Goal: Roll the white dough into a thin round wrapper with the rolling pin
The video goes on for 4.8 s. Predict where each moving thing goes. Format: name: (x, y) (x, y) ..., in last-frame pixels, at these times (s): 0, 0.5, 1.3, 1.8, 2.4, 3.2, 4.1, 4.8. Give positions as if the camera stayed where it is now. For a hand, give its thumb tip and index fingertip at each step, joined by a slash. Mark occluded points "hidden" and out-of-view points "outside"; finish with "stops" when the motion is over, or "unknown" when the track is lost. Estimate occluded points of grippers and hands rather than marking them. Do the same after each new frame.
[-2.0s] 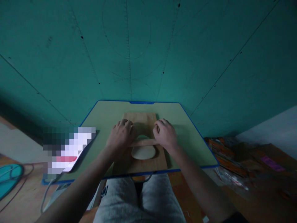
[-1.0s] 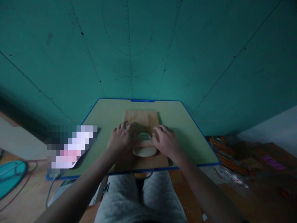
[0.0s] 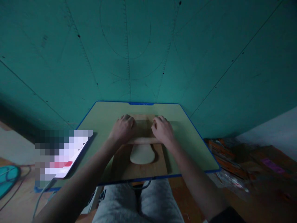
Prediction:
wooden rolling pin: (142, 141) (140, 145) (99, 139) (140, 156) (140, 151) (143, 153) (143, 155) (140, 154)
left hand: (134, 123)/(133, 125) (127, 151)/(127, 149) (102, 148)/(101, 153) (131, 165)/(129, 165) (135, 187)/(149, 165) (146, 190)/(160, 177) (150, 192)/(162, 182) (148, 194)/(159, 185)
right hand: (154, 124)/(152, 123) (167, 128)/(164, 125) (139, 149)/(134, 143) (157, 134)/(151, 130) (141, 126)/(134, 124) (137, 127)/(133, 125) (135, 128)/(132, 123) (129, 130)/(128, 125)

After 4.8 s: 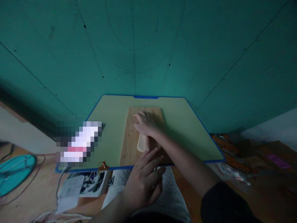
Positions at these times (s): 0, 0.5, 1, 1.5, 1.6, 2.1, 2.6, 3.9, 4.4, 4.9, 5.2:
wooden rolling pin: (147, 144) (139, 145) (139, 143) (151, 144) (153, 143) (147, 146) (155, 143) (150, 145) (159, 143) (144, 150) (148, 148)
left hand: (156, 179)/(166, 171) (144, 182)/(153, 168) (149, 181)/(156, 175) (174, 183)/(169, 181) (177, 184)/(171, 181) (160, 188)/(161, 188) (178, 188)/(173, 185) (164, 190)/(171, 187) (182, 186)/(177, 184) (147, 189)/(158, 186) (158, 188)/(163, 188)
right hand: (136, 122)/(134, 117) (129, 121)/(128, 119) (125, 124)/(126, 121) (142, 124)/(138, 119) (144, 123)/(141, 117) (133, 122)/(138, 120) (147, 123)/(150, 113) (138, 123)/(139, 120) (153, 121)/(153, 114) (129, 125)/(131, 122) (137, 128)/(135, 122)

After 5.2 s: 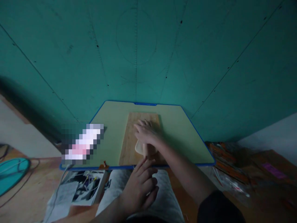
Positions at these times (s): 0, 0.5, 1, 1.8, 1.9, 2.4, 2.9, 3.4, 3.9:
left hand: (154, 186)/(158, 186) (142, 185)/(150, 179) (157, 179)/(159, 180) (146, 184)/(154, 179) (155, 183)/(164, 176) (153, 179)/(164, 174) (158, 180)/(164, 178) (153, 184)/(159, 183) (168, 181)/(161, 186)
right hand: (136, 131)/(134, 126) (132, 130)/(130, 125) (134, 130)/(131, 126) (128, 132)/(128, 129) (134, 132)/(132, 126) (138, 132)/(137, 125) (140, 132)/(137, 125) (133, 130)/(132, 124) (139, 127)/(138, 121)

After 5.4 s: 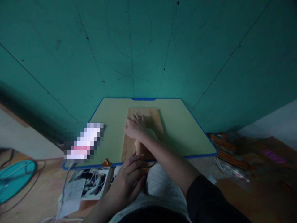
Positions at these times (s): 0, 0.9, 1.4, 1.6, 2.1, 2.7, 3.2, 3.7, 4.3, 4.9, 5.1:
wooden rolling pin: (138, 147) (145, 144) (142, 147) (140, 143) (142, 147) (145, 142) (150, 138) (152, 145) (153, 144) (153, 143) (149, 146)
left hand: (141, 175)/(149, 175) (124, 173)/(143, 157) (136, 153)/(133, 138) (132, 136)/(130, 130) (137, 147)/(132, 135) (140, 135)/(136, 126) (146, 126)/(144, 124) (145, 137)/(143, 128) (147, 137)/(146, 128) (149, 137)/(148, 126) (144, 136)/(145, 128)
right hand: (126, 125)/(126, 123) (148, 128)/(144, 126) (152, 136)/(149, 129) (149, 131)/(148, 125) (152, 142)/(151, 133) (153, 134)/(154, 127) (159, 132)/(160, 127) (159, 148)/(161, 136) (158, 145)/(161, 132) (155, 150)/(160, 135) (151, 163)/(157, 143)

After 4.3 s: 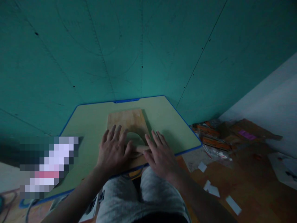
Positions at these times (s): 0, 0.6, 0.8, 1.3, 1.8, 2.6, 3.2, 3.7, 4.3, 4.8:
wooden rolling pin: (138, 149) (138, 148) (135, 152) (140, 139) (133, 156) (135, 154) (140, 140) (138, 136) (137, 142) (127, 136)
left hand: (131, 142)/(130, 133) (133, 142)/(132, 130) (127, 142)/(129, 133) (136, 124)/(136, 121) (122, 152)/(127, 132) (132, 153)/(128, 134) (137, 133)/(130, 123) (132, 132)/(126, 123) (137, 157)/(130, 140) (128, 156)/(133, 142)
right hand: (144, 150)/(146, 134) (142, 155)/(145, 138) (139, 170)/(143, 147) (149, 139)/(152, 130) (137, 183)/(138, 156) (140, 166)/(145, 145) (148, 132)/(151, 126) (143, 120)/(145, 120) (146, 132)/(147, 125) (122, 119)/(123, 115)

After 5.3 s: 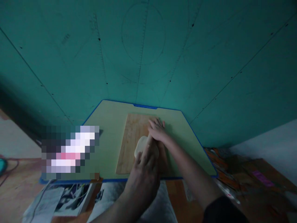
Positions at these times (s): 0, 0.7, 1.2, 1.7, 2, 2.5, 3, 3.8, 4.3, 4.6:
wooden rolling pin: (148, 146) (152, 146) (136, 145) (152, 151) (151, 160) (142, 161) (145, 163) (148, 162) (135, 154) (130, 146)
left hand: (156, 171)/(160, 155) (169, 177)/(170, 163) (139, 172)/(147, 159) (172, 190)/(168, 189) (165, 203)/(161, 205) (145, 205)/(156, 199) (154, 209)/(160, 188) (134, 193)/(156, 175) (126, 153)/(126, 141) (122, 138)/(124, 134)
right hand: (149, 126)/(148, 120) (153, 127)/(151, 120) (128, 125)/(127, 123) (149, 134)/(142, 131) (145, 137)/(141, 130) (131, 134)/(128, 132) (136, 136)/(134, 130) (153, 144)/(150, 135) (144, 140)/(144, 131) (141, 132)/(142, 126)

